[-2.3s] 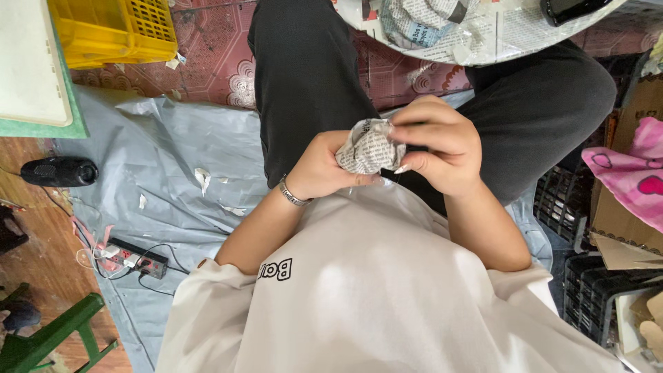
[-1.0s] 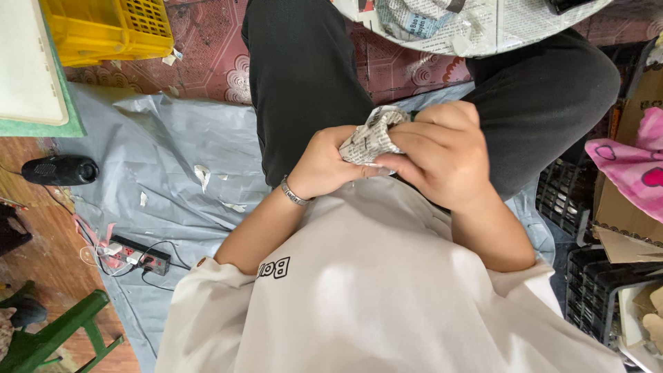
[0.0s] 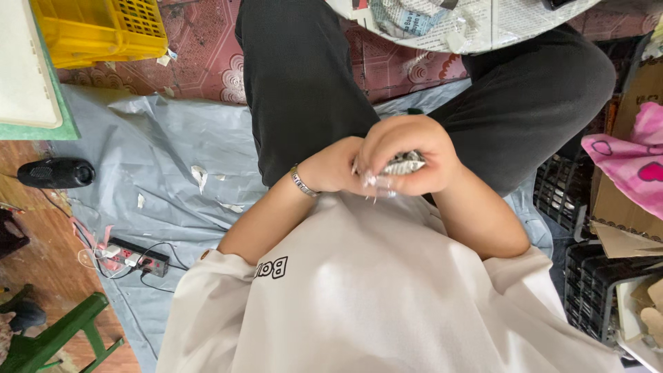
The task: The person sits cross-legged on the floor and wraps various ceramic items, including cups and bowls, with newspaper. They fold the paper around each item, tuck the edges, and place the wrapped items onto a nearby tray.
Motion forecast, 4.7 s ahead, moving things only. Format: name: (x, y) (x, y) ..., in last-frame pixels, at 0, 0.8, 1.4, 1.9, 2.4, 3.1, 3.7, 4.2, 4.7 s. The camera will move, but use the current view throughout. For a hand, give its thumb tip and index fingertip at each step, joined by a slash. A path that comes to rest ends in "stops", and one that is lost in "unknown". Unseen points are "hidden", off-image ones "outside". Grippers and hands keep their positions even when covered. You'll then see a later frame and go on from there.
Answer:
small newspaper-wrapped ceramic item: (396, 164) (383, 166) (373, 179) (382, 179) (391, 114) outside outside outside (408, 41)
left hand: (380, 195)/(386, 176) (383, 189)/(391, 177) (337, 203)/(354, 209) (359, 199)/(400, 205) (383, 150)/(387, 128) (364, 35)/outside (317, 32)/(306, 10) (333, 22)/outside (366, 15)/outside
right hand: (383, 184)/(378, 173) (389, 159)/(378, 148) (408, 219)/(376, 200) (391, 185)/(372, 167) (418, 83)/(403, 32) outside outside outside (411, 63)/(449, 25)

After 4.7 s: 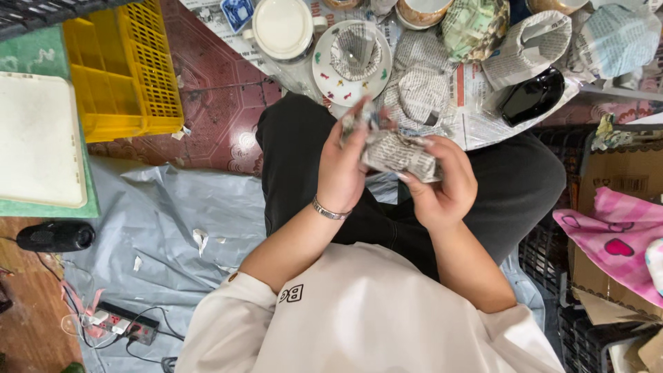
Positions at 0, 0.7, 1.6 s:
small newspaper-wrapped ceramic item: (396, 151) (392, 155) (421, 57)
left hand: (360, 129)/(366, 106) (357, 143)/(357, 149) (349, 112)/(340, 74)
right hand: (399, 172)/(429, 145) (405, 164)/(413, 134) (422, 57)/(438, 24)

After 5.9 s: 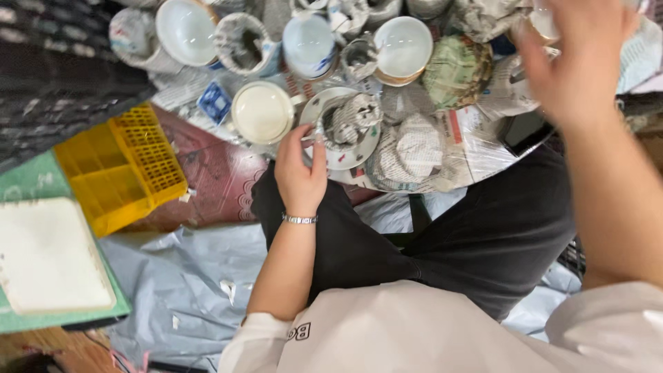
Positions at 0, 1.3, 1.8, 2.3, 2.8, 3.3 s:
right hand: (539, 58)/(545, 33) (552, 177)/(565, 167) (552, 175)/(565, 165) (536, 172)/(552, 159) (475, 247)/(491, 208) (479, 239)/(469, 233)

